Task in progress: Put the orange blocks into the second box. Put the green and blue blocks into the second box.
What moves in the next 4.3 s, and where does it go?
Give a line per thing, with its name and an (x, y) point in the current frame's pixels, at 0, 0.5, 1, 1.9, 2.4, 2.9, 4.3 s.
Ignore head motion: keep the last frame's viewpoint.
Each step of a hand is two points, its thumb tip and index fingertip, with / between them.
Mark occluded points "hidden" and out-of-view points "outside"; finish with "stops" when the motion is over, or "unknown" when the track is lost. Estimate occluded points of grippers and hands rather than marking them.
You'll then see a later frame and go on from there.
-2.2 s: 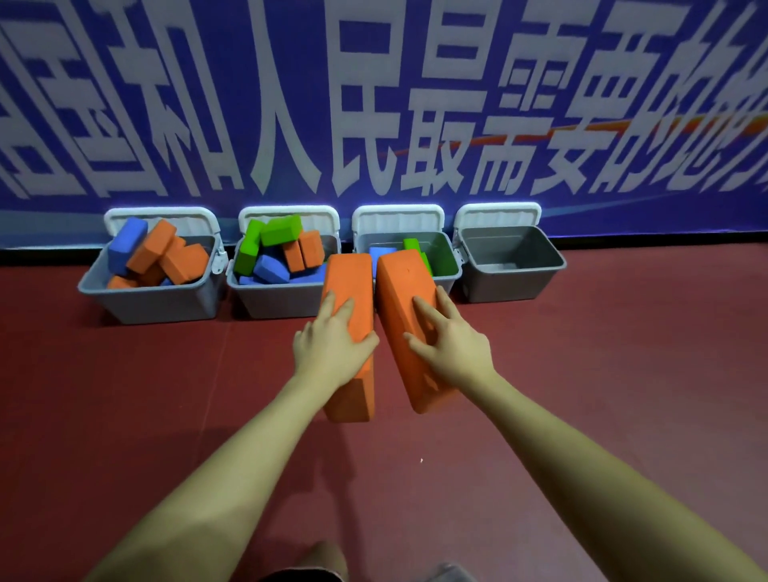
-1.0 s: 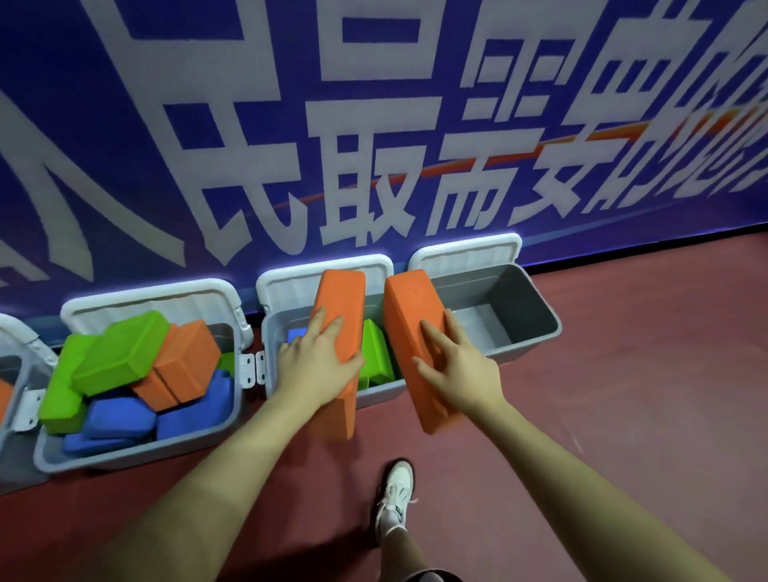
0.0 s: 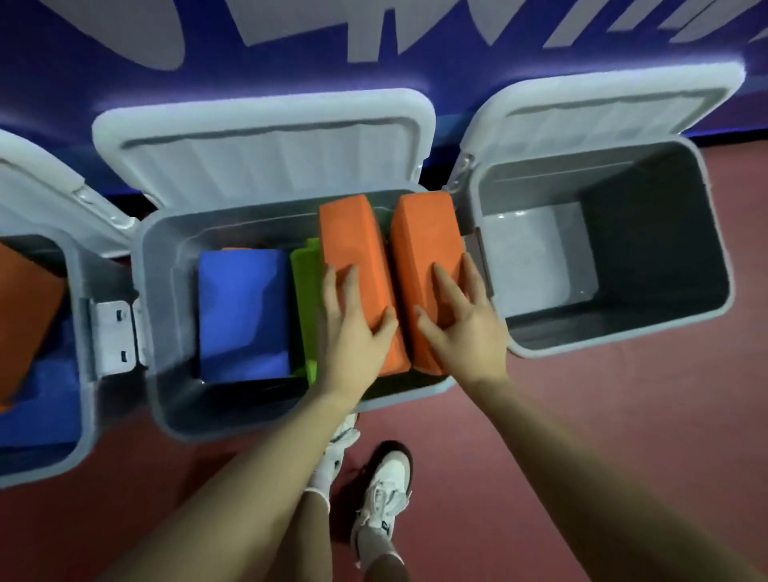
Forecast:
orange foam block: (361, 282) (364, 298) (374, 455) (374, 455) hidden hidden hidden
orange foam block: (431, 276) (417, 299) (424, 321) (424, 321) hidden hidden hidden
left hand: (392, 307)/(354, 272) (372, 299)/(357, 259) (581, 415)/(536, 222) unknown
right hand: (414, 308)/(436, 263) (425, 297)/(431, 266) outside/(745, 337) unknown

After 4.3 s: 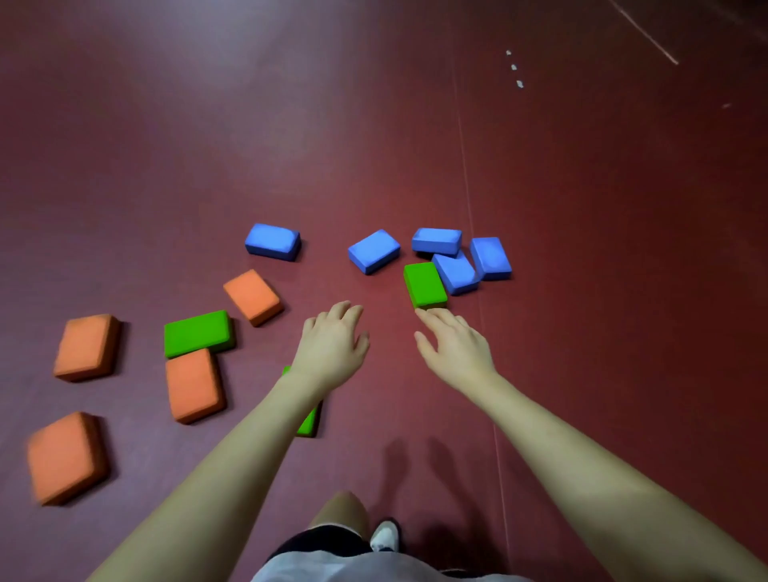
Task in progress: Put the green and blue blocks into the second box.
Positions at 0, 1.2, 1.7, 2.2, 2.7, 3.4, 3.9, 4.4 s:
green foam block: (425, 284) (425, 284) (425, 284) (425, 284) (422, 284) (410, 277) (410, 271) (415, 258)
left hand: (365, 332)/(359, 304) (451, 147)/(442, 148) (442, 200)/(434, 197) (425, 273)/(416, 274) (420, 287)/(411, 282) (421, 285)/(401, 273) (418, 275)/(403, 261) (424, 258)/(409, 247)
right hand: (418, 333)/(417, 308) (482, 157)/(479, 150) (471, 201)/(465, 197) (440, 276)/(440, 276) (430, 283)/(434, 274) (415, 277)/(410, 270) (423, 270)/(420, 264) (440, 256)/(436, 238)

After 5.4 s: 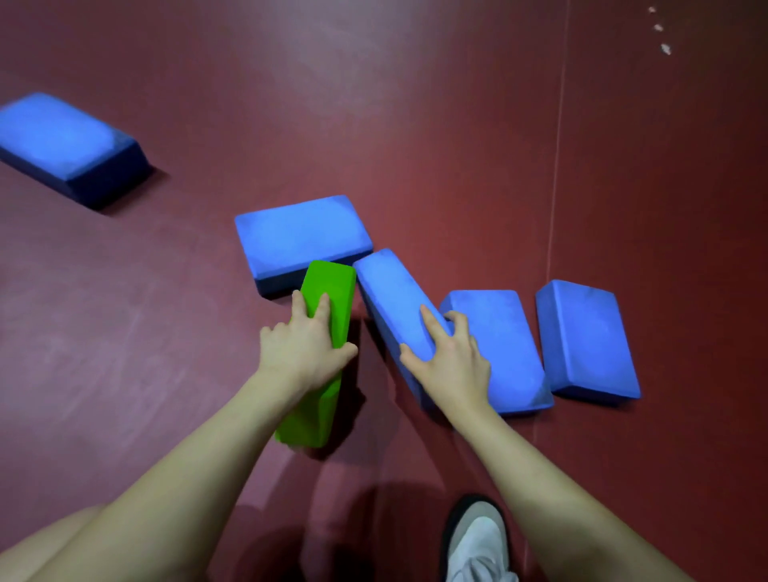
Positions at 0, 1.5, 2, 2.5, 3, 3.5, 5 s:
blue foam block: (402, 322) (449, 9) hidden hidden hidden hidden hidden

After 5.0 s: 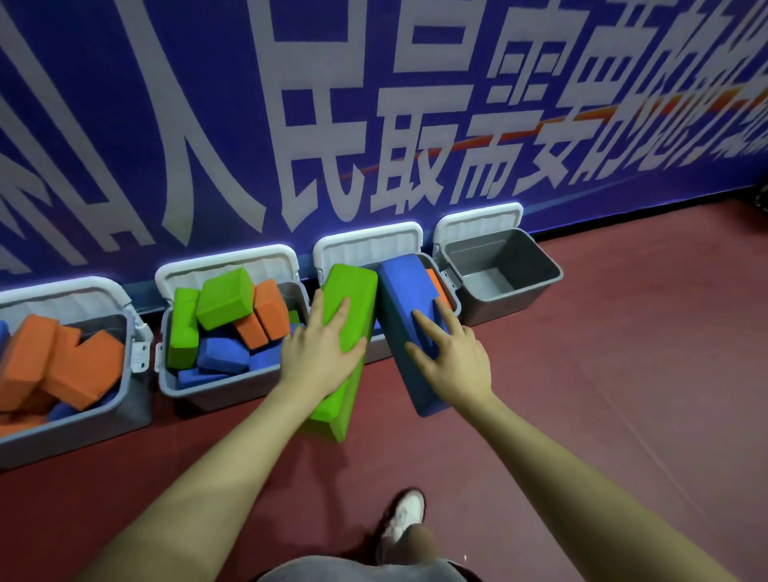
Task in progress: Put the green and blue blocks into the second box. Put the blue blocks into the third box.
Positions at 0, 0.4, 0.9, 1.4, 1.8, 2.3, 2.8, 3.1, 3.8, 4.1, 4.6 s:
green foam block: (340, 350) (437, 93) (391, 123) (352, 218) (359, 242) (359, 228) (411, 161) (411, 161) (411, 161) hidden hidden
blue foam block: (414, 332) (421, 256) (410, 260) (382, 294) (386, 304) (380, 307) (380, 307) (380, 307) (380, 307) hidden hidden
left hand: (363, 335)/(346, 291) (389, 236)/(374, 210) (377, 233)/(363, 217) (358, 271)/(346, 261) (367, 288)/(357, 276) (361, 281)/(351, 270) (369, 241)/(362, 229) (404, 199)/(399, 187) (513, 240)/(520, 240) (559, 345)/(588, 349) outside
right hand: (408, 343)/(413, 312) (423, 242)/(425, 223) (409, 234)/(408, 220) (378, 272)/(381, 262) (380, 274)/(382, 272) (380, 281)/(380, 273) (396, 242)/(394, 232) (430, 211)/(431, 204) (527, 274)/(546, 273) (550, 392)/(577, 404) outside

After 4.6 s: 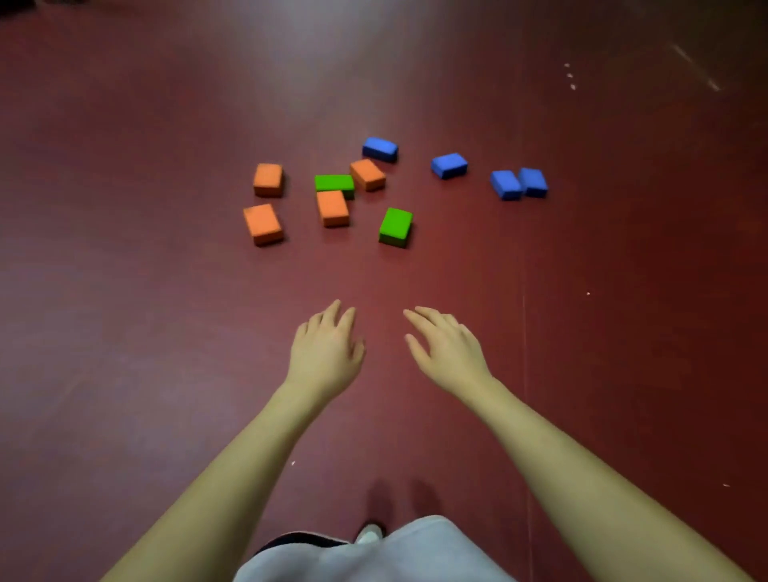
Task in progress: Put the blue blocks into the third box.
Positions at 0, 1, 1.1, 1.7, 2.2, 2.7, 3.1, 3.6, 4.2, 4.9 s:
left hand: (361, 334)/(351, 302) (465, 150)/(463, 139) (471, 143)/(469, 133) (521, 93)/(518, 86) (529, 73)/(526, 70) (541, 61)/(536, 61) (553, 64)/(547, 63) (538, 99)/(529, 103) (509, 172)/(503, 171) (507, 171)/(499, 171)
right hand: (409, 334)/(406, 307) (497, 159)/(498, 152) (504, 151)/(505, 145) (545, 101)/(545, 97) (550, 79)/(550, 78) (562, 64)/(561, 68) (575, 60)/(571, 65) (552, 99)/(548, 105) (516, 176)/(513, 177) (510, 171)/(505, 171)

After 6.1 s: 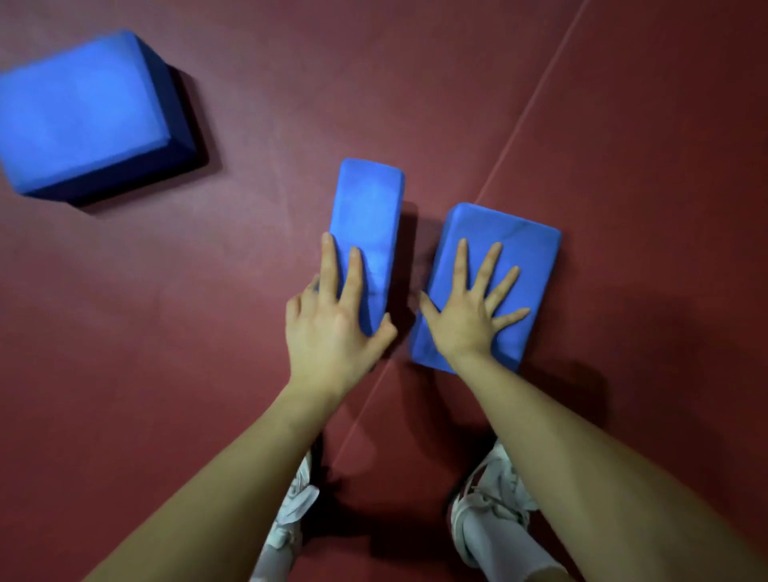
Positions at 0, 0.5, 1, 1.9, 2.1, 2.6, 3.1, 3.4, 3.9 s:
blue foam block: (364, 246) (422, 265) (408, 268) hidden hidden hidden hidden hidden hidden
blue foam block: (488, 288) (540, 307) (549, 292) hidden hidden hidden hidden hidden hidden
left hand: (389, 317)/(353, 264) (457, 331)/(414, 270) (442, 346)/(396, 272) unknown
right hand: (414, 296)/(465, 242) (505, 338)/(537, 287) (498, 347)/(541, 266) unknown

